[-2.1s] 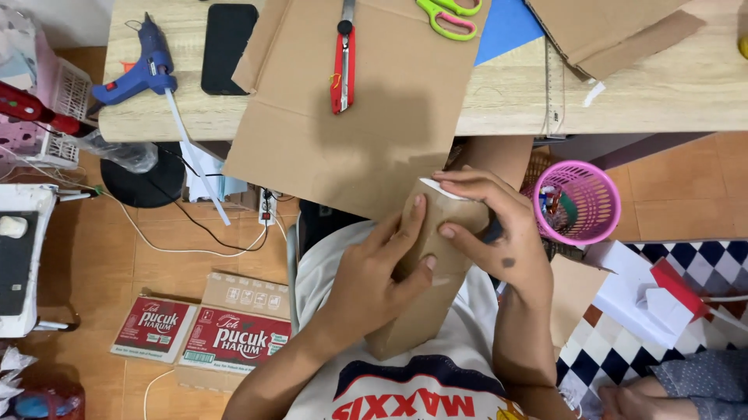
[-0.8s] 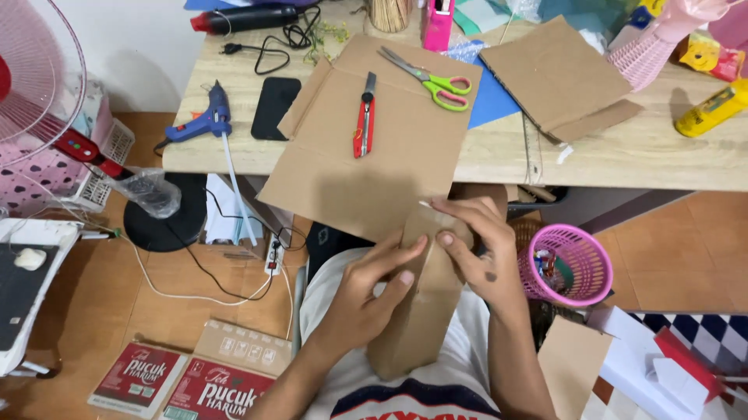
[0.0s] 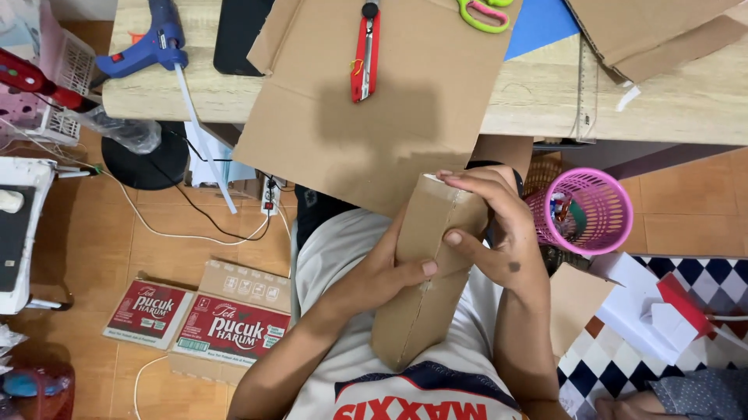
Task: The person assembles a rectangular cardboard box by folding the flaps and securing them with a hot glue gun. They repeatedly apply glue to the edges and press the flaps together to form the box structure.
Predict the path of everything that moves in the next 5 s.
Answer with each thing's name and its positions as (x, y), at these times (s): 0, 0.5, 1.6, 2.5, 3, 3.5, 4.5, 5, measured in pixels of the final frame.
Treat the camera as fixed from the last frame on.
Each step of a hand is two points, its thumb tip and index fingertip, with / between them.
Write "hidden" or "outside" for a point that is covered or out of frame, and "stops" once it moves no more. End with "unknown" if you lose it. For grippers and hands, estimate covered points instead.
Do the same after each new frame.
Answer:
rectangular cardboard box: (428, 268) (424, 271) (423, 274) (432, 276) (429, 261) (446, 246) (458, 245) (448, 248)
left hand: (437, 265)/(431, 187) (428, 265)/(431, 194) (410, 241)/(431, 204) (428, 246)/(436, 193) (407, 227)/(403, 170) (426, 233)/(406, 167) (437, 269)/(428, 209) (423, 238)/(421, 223)
right hand: (440, 235)/(447, 179) (443, 220)/(443, 181) (433, 250)/(438, 187) (460, 217)/(460, 190) (458, 218)/(503, 134) (464, 214)/(508, 135) (482, 215)/(524, 143) (477, 224)/(526, 145)

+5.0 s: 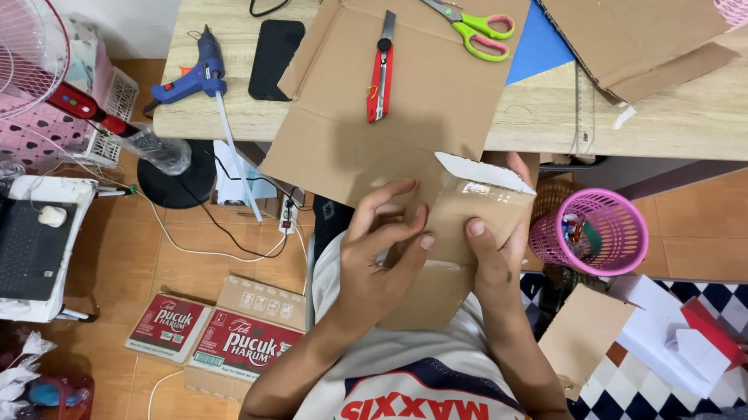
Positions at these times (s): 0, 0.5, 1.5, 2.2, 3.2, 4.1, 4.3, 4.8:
rectangular cardboard box: (453, 243) (408, 245) (412, 285) (410, 281) (450, 203) (422, 234) (417, 228) (465, 173)
left hand: (431, 233)/(429, 221) (438, 264)/(437, 269) (428, 294)/(422, 292) (436, 290)/(434, 295) (464, 262)/(410, 183) (374, 291)/(384, 229) (362, 285)/(380, 226) (231, 102)/(243, 109)
right hand: (479, 220)/(523, 153) (460, 294)/(491, 248) (465, 307)/(468, 297) (456, 304)/(462, 296) (464, 236)/(512, 163) (495, 281)/(509, 245) (481, 265)/(499, 235) (518, 229)/(550, 201)

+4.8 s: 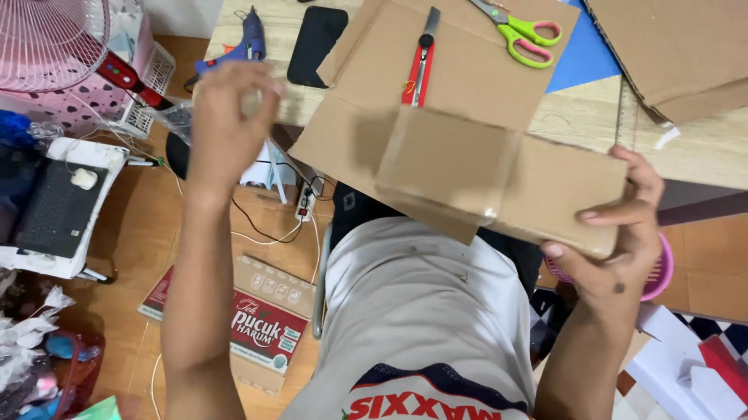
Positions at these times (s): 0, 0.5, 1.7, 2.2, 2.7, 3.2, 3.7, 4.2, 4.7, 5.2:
rectangular cardboard box: (500, 180) (541, 161) (471, 183) (475, 185) (464, 196) (465, 194) (468, 192) stops
blue hot glue gun: (247, 44) (245, 40) (486, 262) (490, 274) (487, 282) (501, 279) (476, 276) (448, 268) (434, 262) (448, 275)
left hand: (274, 86)/(284, 94) (250, 61)/(229, 51) (469, 282)/(443, 257) (436, 257)/(440, 266) (439, 253)/(428, 271) (451, 265)/(441, 270) (432, 252)/(412, 273) (407, 241)/(391, 263) (392, 233)/(377, 257) (399, 266)/(401, 272)
right hand: (548, 242)/(587, 218) (584, 224)/(629, 214) (504, 240)/(552, 207) (506, 236)/(555, 208) (493, 248)/(541, 210) (491, 244)/(537, 209) (494, 242)/(546, 207) (493, 245)/(551, 209) (498, 242)/(557, 204) (492, 251)/(552, 225)

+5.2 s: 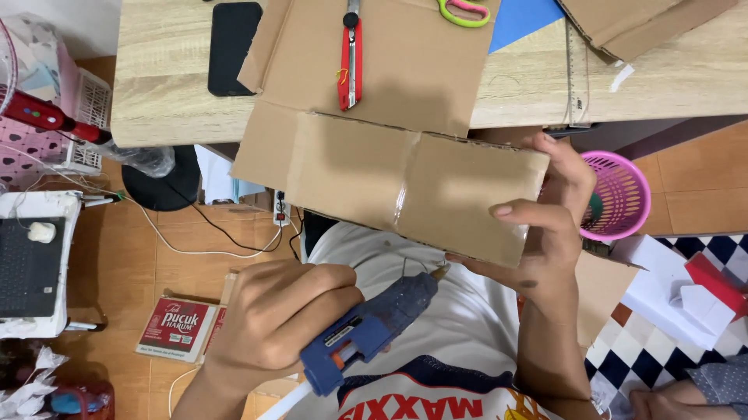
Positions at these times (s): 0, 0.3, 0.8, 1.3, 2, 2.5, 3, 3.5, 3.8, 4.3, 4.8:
rectangular cardboard box: (415, 187) (408, 196) (398, 214) (397, 213) (398, 218) (403, 218) (410, 218) (422, 209) (536, 107) (467, 157) (410, 208)
blue hot glue gun: (374, 325) (385, 323) (393, 330) (388, 327) (365, 321) (341, 319) (318, 316) (294, 322) (134, 177) (155, 65) (141, 79)
left hand: (341, 301)/(352, 299) (356, 294)/(364, 296) (370, 300)/(373, 301) (376, 309)/(353, 304) (354, 294)/(334, 306) (325, 290)/(305, 309) (339, 307)/(285, 310) (315, 333)/(287, 296) (155, 187)/(144, 188) (149, 94)/(138, 57) (415, 305)/(441, 222)
right hand: (451, 247)/(503, 213) (455, 261)/(495, 226) (449, 268)/(478, 235) (462, 256)/(476, 240) (460, 271)/(484, 242) (465, 267)/(489, 242) (475, 267)/(497, 241) (476, 268)/(520, 222) (606, 202)/(644, 148) (528, 236)/(590, 179) (462, 268)/(498, 213)

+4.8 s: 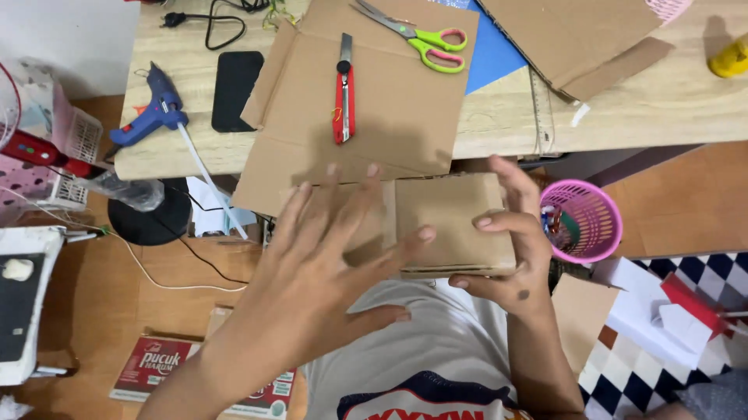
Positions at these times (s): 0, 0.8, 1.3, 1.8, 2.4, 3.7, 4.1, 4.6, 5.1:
rectangular cardboard box: (403, 224) (425, 274) (418, 288) (416, 291) (417, 290) (409, 298) (410, 293) stops
left hand: (410, 314)/(431, 232) (416, 258)/(396, 197) (424, 297)/(406, 232) (426, 289)/(404, 224) (424, 298)/(403, 224) (419, 274)/(403, 208) (425, 273)/(404, 208) (423, 274)/(425, 261) (419, 267)/(425, 238)
right hand: (452, 277)/(480, 225) (469, 274)/(489, 210) (452, 293)/(478, 226) (449, 296)/(474, 223) (442, 294)/(472, 219) (440, 278)/(456, 225) (444, 275)/(457, 229) (446, 276)/(445, 252) (450, 274)/(444, 243)

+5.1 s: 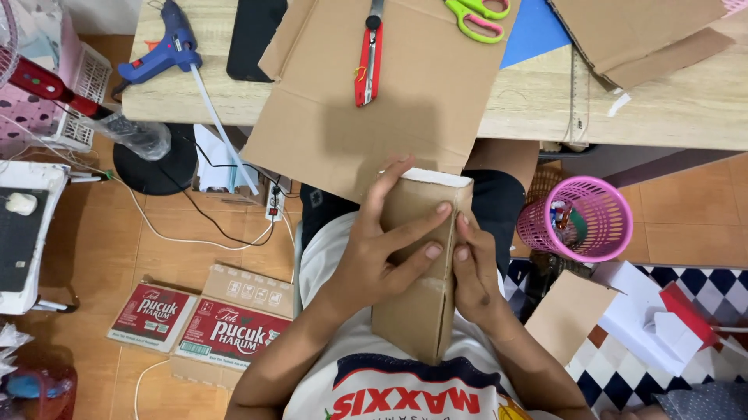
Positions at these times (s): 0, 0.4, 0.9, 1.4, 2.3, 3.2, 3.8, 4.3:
left hand: (436, 240)/(447, 210) (435, 237)/(447, 210) (432, 239)/(446, 213) (435, 246)/(443, 234) (435, 248)/(440, 220) (433, 245)/(430, 242) (435, 261)/(447, 245) (431, 260)/(405, 200)
right hand: (462, 253)/(461, 220) (456, 249)/(452, 215) (453, 251)/(454, 217) (455, 254)/(456, 224) (459, 254)/(476, 223) (457, 257)/(454, 234) (465, 258)/(460, 244) (462, 257)/(460, 243)

